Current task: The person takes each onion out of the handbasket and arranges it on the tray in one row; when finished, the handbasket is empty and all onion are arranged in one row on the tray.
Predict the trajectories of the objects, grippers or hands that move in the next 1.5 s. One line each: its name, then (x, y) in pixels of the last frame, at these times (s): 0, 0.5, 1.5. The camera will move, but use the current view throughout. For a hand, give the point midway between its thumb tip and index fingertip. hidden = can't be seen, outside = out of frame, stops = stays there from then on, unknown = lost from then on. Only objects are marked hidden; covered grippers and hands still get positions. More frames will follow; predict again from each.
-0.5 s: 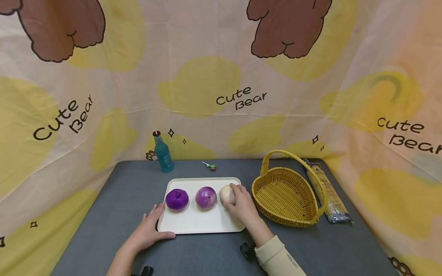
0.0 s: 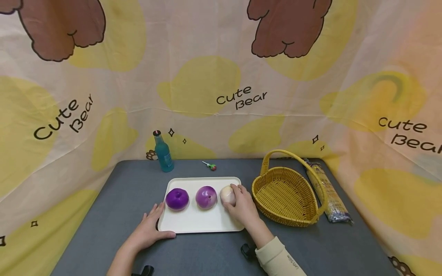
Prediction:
right hand: (225, 195) (226, 194) (237, 180)

